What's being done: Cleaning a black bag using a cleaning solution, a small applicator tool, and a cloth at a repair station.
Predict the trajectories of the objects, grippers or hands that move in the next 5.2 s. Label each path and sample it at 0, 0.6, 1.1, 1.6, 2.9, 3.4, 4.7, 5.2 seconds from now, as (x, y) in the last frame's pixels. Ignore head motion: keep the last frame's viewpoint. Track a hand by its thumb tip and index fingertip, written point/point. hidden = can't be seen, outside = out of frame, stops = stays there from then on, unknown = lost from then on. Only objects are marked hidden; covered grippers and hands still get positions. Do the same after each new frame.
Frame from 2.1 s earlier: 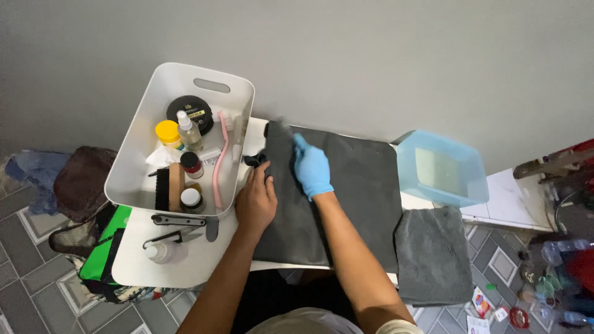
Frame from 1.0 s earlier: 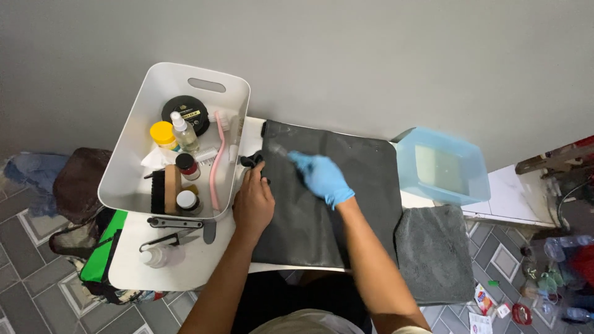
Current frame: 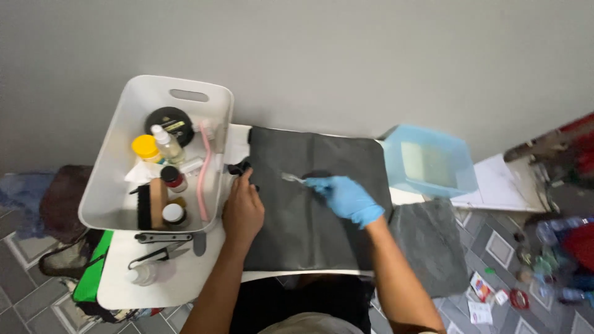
small clear toothbrush: (301, 180) (420, 162) (356, 167) (304, 203) (332, 181) (331, 179) (316, 170) (289, 221)
small pinkish spray bottle with white nozzle: (145, 273) (145, 273) (145, 273) (157, 275) (292, 235) (288, 237) (144, 286) (147, 281)
left hand: (249, 185)/(250, 170) (253, 185)/(252, 169) (275, 243)/(273, 225) (165, 267)/(143, 255) (289, 196)/(304, 224) (286, 196)/(302, 222) (161, 274)/(159, 263) (182, 268)/(119, 255)
right hand: (318, 188)/(303, 180) (427, 166)/(426, 167) (373, 181)/(368, 172) (320, 210)/(308, 204) (343, 193)/(338, 182) (343, 193)/(338, 183) (329, 184)/(323, 175) (304, 220)/(291, 216)

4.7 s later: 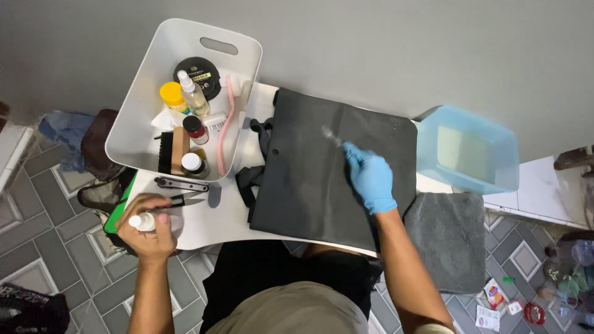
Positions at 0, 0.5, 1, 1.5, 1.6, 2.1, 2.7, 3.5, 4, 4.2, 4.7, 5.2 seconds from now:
small clear toothbrush: (338, 141) (301, 187) (304, 153) (311, 128) (312, 119) (300, 138) (310, 134) (320, 139) (310, 151) (285, 186) (300, 167) (288, 209)
left hand: (169, 213)/(170, 204) (190, 213)/(134, 190) (256, 205)/(249, 189) (260, 183)/(259, 179) (259, 183)/(259, 179) (258, 183)/(262, 179) (259, 183)/(262, 179) (259, 182)/(262, 179) (258, 184)/(262, 181) (256, 184)/(263, 179) stops
right hand: (349, 158)/(344, 148) (316, 190)/(304, 183) (315, 166)/(306, 156) (319, 138)/(313, 128) (321, 129)/(315, 120) (310, 147)/(302, 139) (326, 142)/(319, 131) (332, 159)/(325, 148) (323, 166)/(315, 155) (301, 193)/(287, 182) (318, 187)/(305, 175) (305, 220)/(289, 209)

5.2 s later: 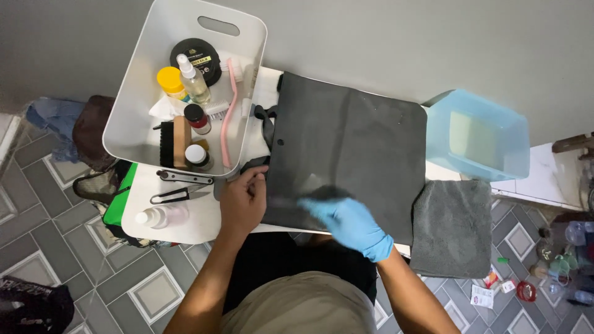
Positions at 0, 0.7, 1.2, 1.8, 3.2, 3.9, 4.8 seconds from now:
small clear toothbrush: (295, 202) (336, 190) (328, 227) (329, 230) (314, 201) (319, 209) (335, 180)
right hand: (313, 213)/(296, 203) (352, 215)/(343, 192) (349, 244)/(337, 228) (347, 246)/(334, 231) (330, 211)/(323, 204) (335, 211)/(327, 207) (348, 189)/(345, 188)

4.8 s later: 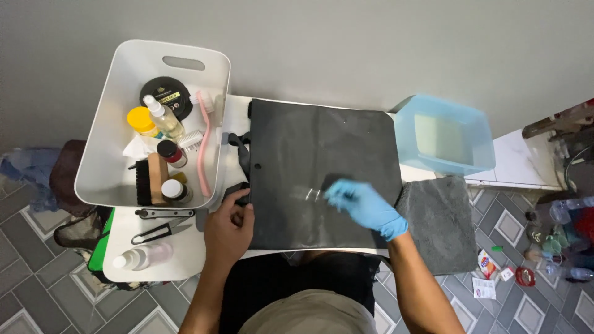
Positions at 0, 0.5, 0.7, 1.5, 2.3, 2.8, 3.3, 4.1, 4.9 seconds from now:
small clear toothbrush: (315, 195) (332, 146) (314, 176) (340, 120) (319, 137) (311, 130) (314, 117) (283, 114) (308, 137)
right hand: (328, 201)/(324, 201) (343, 156)/(342, 154) (328, 181)/(326, 180) (351, 131)/(353, 132) (334, 144)/(331, 148) (320, 138)/(319, 139) (324, 128)/(326, 129) (296, 124)/(296, 126) (319, 148)/(322, 148)

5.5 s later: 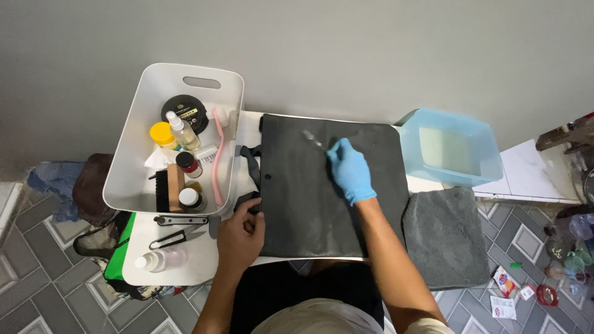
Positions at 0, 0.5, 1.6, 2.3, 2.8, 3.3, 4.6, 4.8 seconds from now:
small clear toothbrush: (319, 144) (316, 200) (339, 176) (311, 229) (307, 178) (295, 192) (301, 216) (325, 205)
right hand: (331, 155)/(333, 154) (327, 203)/(327, 204) (351, 186)/(355, 189) (317, 229)/(320, 227) (321, 189)/(323, 188) (309, 199)/(308, 196) (314, 226)/(317, 224) (339, 217)/(341, 216)

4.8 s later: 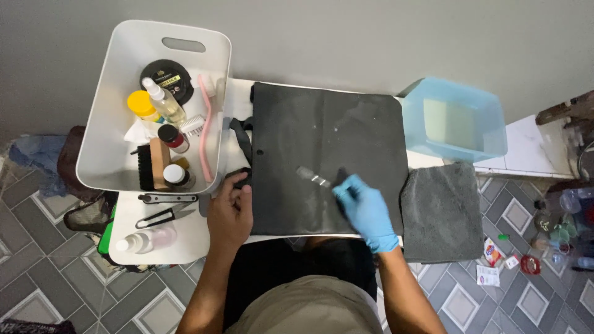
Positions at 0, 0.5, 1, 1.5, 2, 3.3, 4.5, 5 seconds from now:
small clear toothbrush: (321, 181) (338, 222) (346, 236) (356, 210) (330, 178) (386, 174) (261, 184) (257, 183)
gray microfiber cloth: (441, 212) (441, 212) (441, 212) (441, 212) (441, 212) (441, 212) (456, 216) (360, 209)
left hand: (244, 185)/(247, 178) (245, 186)/(248, 177) (249, 188)/(249, 177) (247, 189)/(249, 180) (248, 188)/(250, 179) (246, 190)/(245, 183) (267, 199)/(268, 212) (260, 194)/(267, 211)
right hand: (336, 193)/(337, 192) (348, 223)/(352, 224) (354, 240)/(363, 249) (368, 226)/(368, 229) (343, 187)/(348, 189) (404, 190)/(398, 192) (485, 236)/(482, 243) (354, 197)/(360, 173)

